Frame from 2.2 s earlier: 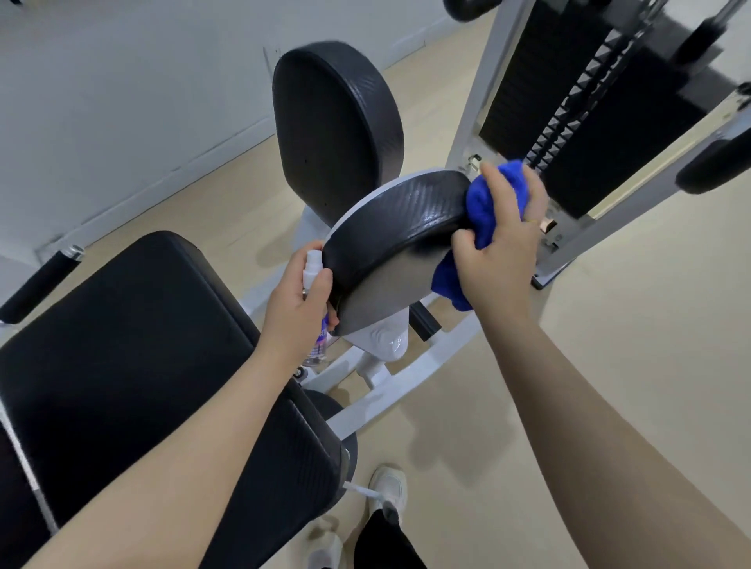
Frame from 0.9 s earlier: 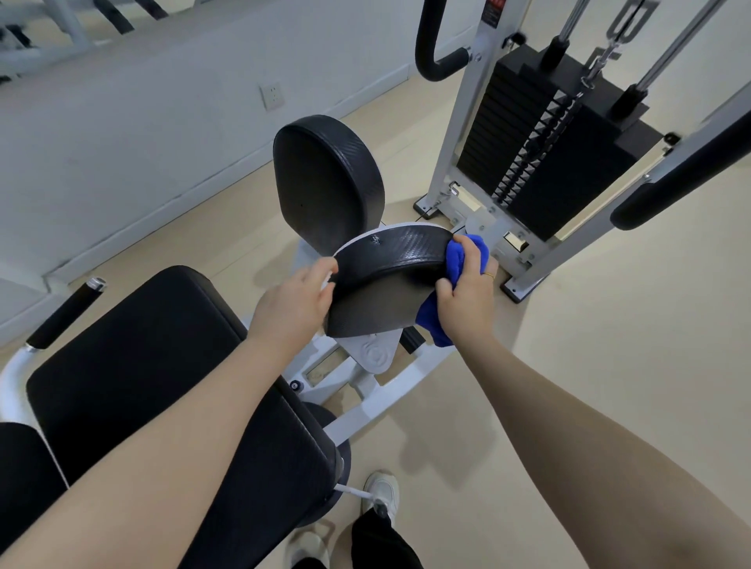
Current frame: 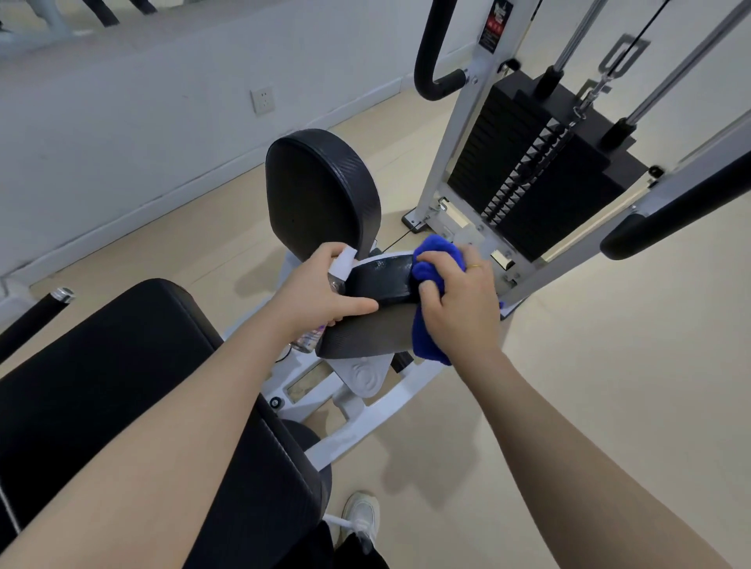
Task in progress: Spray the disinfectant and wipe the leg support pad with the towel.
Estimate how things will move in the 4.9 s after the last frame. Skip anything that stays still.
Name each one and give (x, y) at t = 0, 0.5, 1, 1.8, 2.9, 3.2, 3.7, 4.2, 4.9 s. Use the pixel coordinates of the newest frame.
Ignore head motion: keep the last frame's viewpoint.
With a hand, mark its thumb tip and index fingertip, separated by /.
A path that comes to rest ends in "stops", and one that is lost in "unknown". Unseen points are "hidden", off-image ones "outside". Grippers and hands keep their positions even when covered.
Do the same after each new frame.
blue towel: (432, 287) (456, 318) (460, 337) (439, 278) (484, 283) (457, 283) (464, 281) (453, 279) (365, 208)
small clear spray bottle: (326, 299) (325, 301) (316, 299) (316, 306) (422, 319) (421, 316) (423, 312) (417, 304) (327, 233)
black oval leg pad: (378, 305) (386, 303) (395, 297) (396, 305) (461, 357) (452, 354) (454, 356) (453, 353) (430, 317)
left hand: (377, 299)/(357, 248) (368, 301)/(354, 258) (363, 297)/(358, 258) (351, 275)/(321, 279) (475, 295)/(438, 281) (470, 291)/(438, 277) (470, 296)/(438, 274) (450, 282)/(425, 266) (316, 274)/(315, 240)
right hand: (430, 274)/(421, 252) (467, 278)/(456, 257) (470, 298)/(452, 296) (425, 272)/(404, 276) (463, 270)/(453, 265) (439, 277)/(426, 281) (456, 273)/(438, 270) (432, 274)/(420, 282) (353, 201)/(335, 206)

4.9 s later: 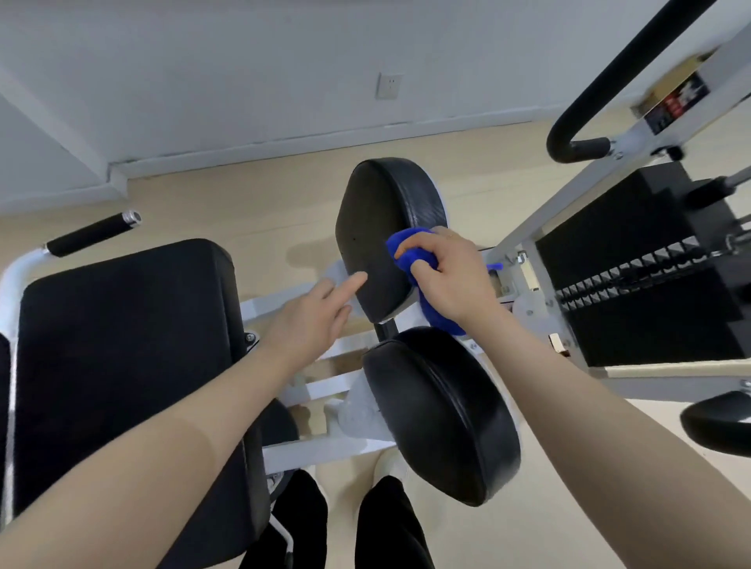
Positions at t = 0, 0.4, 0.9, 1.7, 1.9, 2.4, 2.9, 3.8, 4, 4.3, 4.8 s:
blue towel: (422, 272) (413, 218) (410, 207) (409, 220) (421, 201) (370, 227) (352, 244) (348, 242) (373, 213) (359, 223) (370, 223)
small clear spray bottle: (375, 274) (348, 217) (351, 260) (319, 224) (292, 195) (266, 214) (262, 220) (255, 214) (259, 217) stops
black oval leg pad: (387, 235) (383, 229) (373, 218) (385, 227) (374, 214) (364, 200) (363, 203) (352, 197) stops
left hand: (346, 310)/(360, 275) (357, 218)/(357, 185) (356, 229)/(336, 214) (340, 214)/(306, 173) (325, 190)/(294, 144) (305, 198)/(294, 171) (304, 205)/(287, 177) (299, 211)/(278, 180) stops
right hand: (414, 260)/(393, 257) (403, 205)/(408, 186) (403, 193)/(407, 179) (401, 218)/(385, 206) (418, 204)/(403, 187) (406, 202)/(414, 215) (381, 220)/(384, 222) (366, 242)/(371, 220) (358, 234)/(369, 210) (370, 231)/(372, 205) (365, 234)/(394, 203)

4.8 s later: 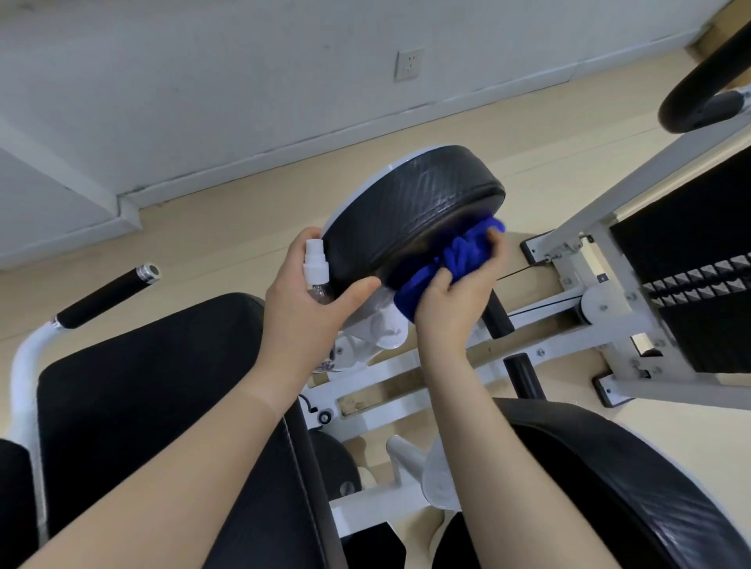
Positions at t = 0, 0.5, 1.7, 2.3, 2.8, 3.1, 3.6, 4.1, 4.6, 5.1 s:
blue towel: (452, 260) (466, 238) (408, 279) (386, 299) (382, 314) (371, 321) (363, 335) (411, 287) (495, 233) (492, 224)
small clear spray bottle: (319, 293) (320, 300) (317, 288) (319, 296) (313, 302) (313, 295) (312, 297) (313, 297) (313, 283) (451, 150)
black oval leg pad: (411, 223) (408, 224) (412, 218) (416, 221) (417, 223) (417, 219) (421, 220) (407, 223) (406, 235) (440, 242)
left hand: (376, 277)/(345, 237) (373, 280)/(341, 240) (361, 262)/(330, 222) (367, 271)/(338, 233) (368, 279)/(339, 239) (367, 275)/(337, 231) (365, 274)/(335, 232) (364, 277)/(329, 230) (347, 256)/(333, 216) (483, 149)/(493, 88)
right hand: (446, 276)/(482, 230) (460, 258)/(507, 208) (411, 288)/(428, 264) (392, 303)/(403, 279) (399, 298)/(411, 283) (395, 303)/(393, 299) (383, 310)/(380, 308) (450, 273)/(454, 242) (528, 213)/(501, 161) (518, 224)/(501, 171)

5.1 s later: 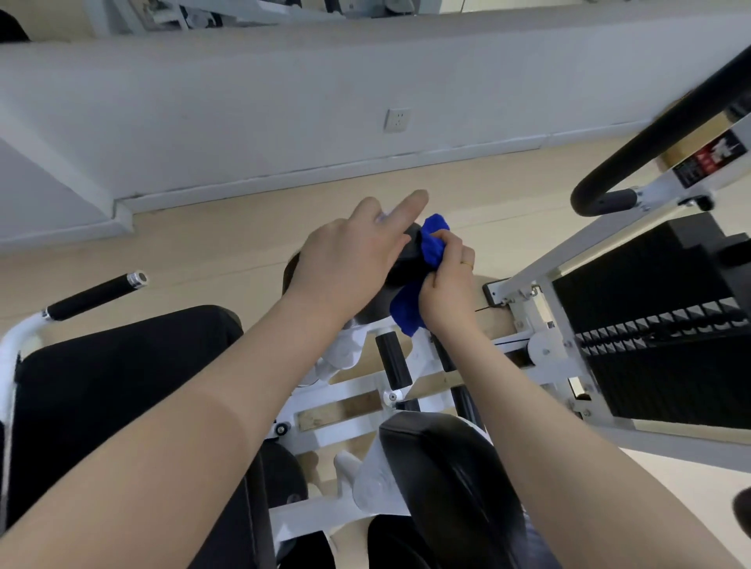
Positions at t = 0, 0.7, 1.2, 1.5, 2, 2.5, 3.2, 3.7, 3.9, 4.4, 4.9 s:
blue towel: (422, 272) (437, 286) (414, 251) (409, 244) (443, 291) (448, 286) (443, 285) (378, 238) (350, 245) (321, 311) (312, 281)
small clear spray bottle: (378, 223) (294, 250) (344, 238) (346, 243) (327, 255) (328, 254) (328, 256) (266, 291) (247, 307) (232, 316) (236, 326)
black oval leg pad: (381, 282) (367, 267) (368, 270) (371, 270) (382, 262) (384, 262) (381, 263) (329, 269) (334, 275) (344, 270) (332, 287)
left hand: (398, 225)/(409, 186) (313, 242)/(305, 225) (367, 264)/(358, 217) (369, 267)/(358, 214) (360, 272)/(331, 217) (361, 270)/(332, 215) (361, 270)/(330, 216) (283, 238)/(298, 260) (254, 249)/(292, 265) (247, 261)/(280, 276) (245, 271)/(279, 284)
right hand: (441, 275)/(432, 233) (454, 280)/(450, 240) (421, 242)/(399, 219) (418, 236)/(396, 214) (461, 278)/(452, 255) (455, 271)/(447, 256) (455, 268)/(445, 250) (366, 258)/(351, 240) (336, 268)/(323, 265) (284, 347)/(293, 346) (302, 285)/(300, 287)

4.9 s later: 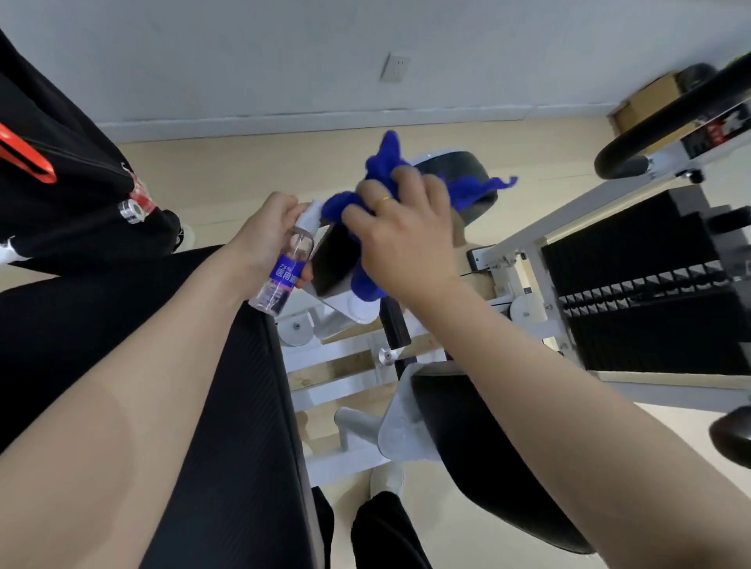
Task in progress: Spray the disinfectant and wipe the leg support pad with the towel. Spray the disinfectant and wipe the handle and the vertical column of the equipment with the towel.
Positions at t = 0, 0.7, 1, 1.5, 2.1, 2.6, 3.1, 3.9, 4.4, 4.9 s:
blue towel: (387, 211) (481, 178) (508, 217) (529, 244) (524, 261) (508, 229) (537, 236) (536, 272) (693, 426) outside
small clear spray bottle: (287, 263) (342, 241) (352, 231) (504, 195) (510, 210) (495, 216) (495, 224) (477, 249) outside outside
black oval leg pad: (405, 221) (440, 206) (456, 206) (511, 231) (493, 214) (465, 200) (502, 206) (531, 270) (635, 297) hidden
left hand: (300, 200)/(338, 217) (393, 179)/(370, 204) (397, 166)/(381, 199) (510, 230)/(533, 140) (511, 234)/(516, 159) (462, 238)/(485, 182) (486, 236)/(498, 170) (493, 251)/(483, 205) outside outside
right hand: (378, 215)/(371, 219) (496, 174)/(468, 142) (529, 203)/(516, 174) (551, 226)/(551, 201) (548, 248)/(552, 230) (515, 222)/(523, 201) (536, 222)/(545, 200) (551, 249)/(533, 237) (731, 397)/(707, 366) outside

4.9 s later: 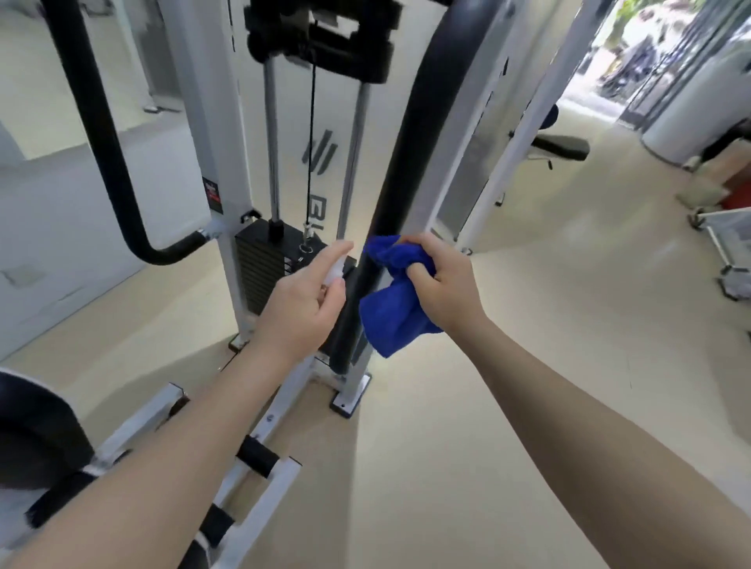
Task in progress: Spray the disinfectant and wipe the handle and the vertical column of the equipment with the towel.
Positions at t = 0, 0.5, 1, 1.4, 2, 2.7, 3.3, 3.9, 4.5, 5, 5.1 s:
blue towel: (397, 296) (503, 162) (507, 159) (465, 243) (423, 162) (441, 109) (490, 64) (532, 10) (442, 97) (410, 249) (394, 285)
small clear spray bottle: (332, 275) (461, 43) (430, 87) (375, 240) (353, 154) (369, 103) (399, 81) (412, 65) (369, 82) (311, 207) (295, 232)
left hand: (340, 271)/(354, 237) (474, 39)/outside (440, 84)/(445, 52) (388, 236)/(388, 218) (387, 120)/(393, 96) (405, 61)/(414, 46) (439, 38)/(442, 31) (475, 45)/(463, 12) (398, 43)/(413, 18) (336, 187)/(349, 168) (319, 216)/(331, 199)
right hand: (415, 268)/(391, 246) (540, 102)/(516, 72) (552, 100)/(531, 73) (498, 207)/(476, 183) (429, 155)/(411, 133) (433, 58)/(437, 29) outside outside (439, 88)/(426, 64) (396, 236)/(381, 228) (392, 244)/(376, 237)

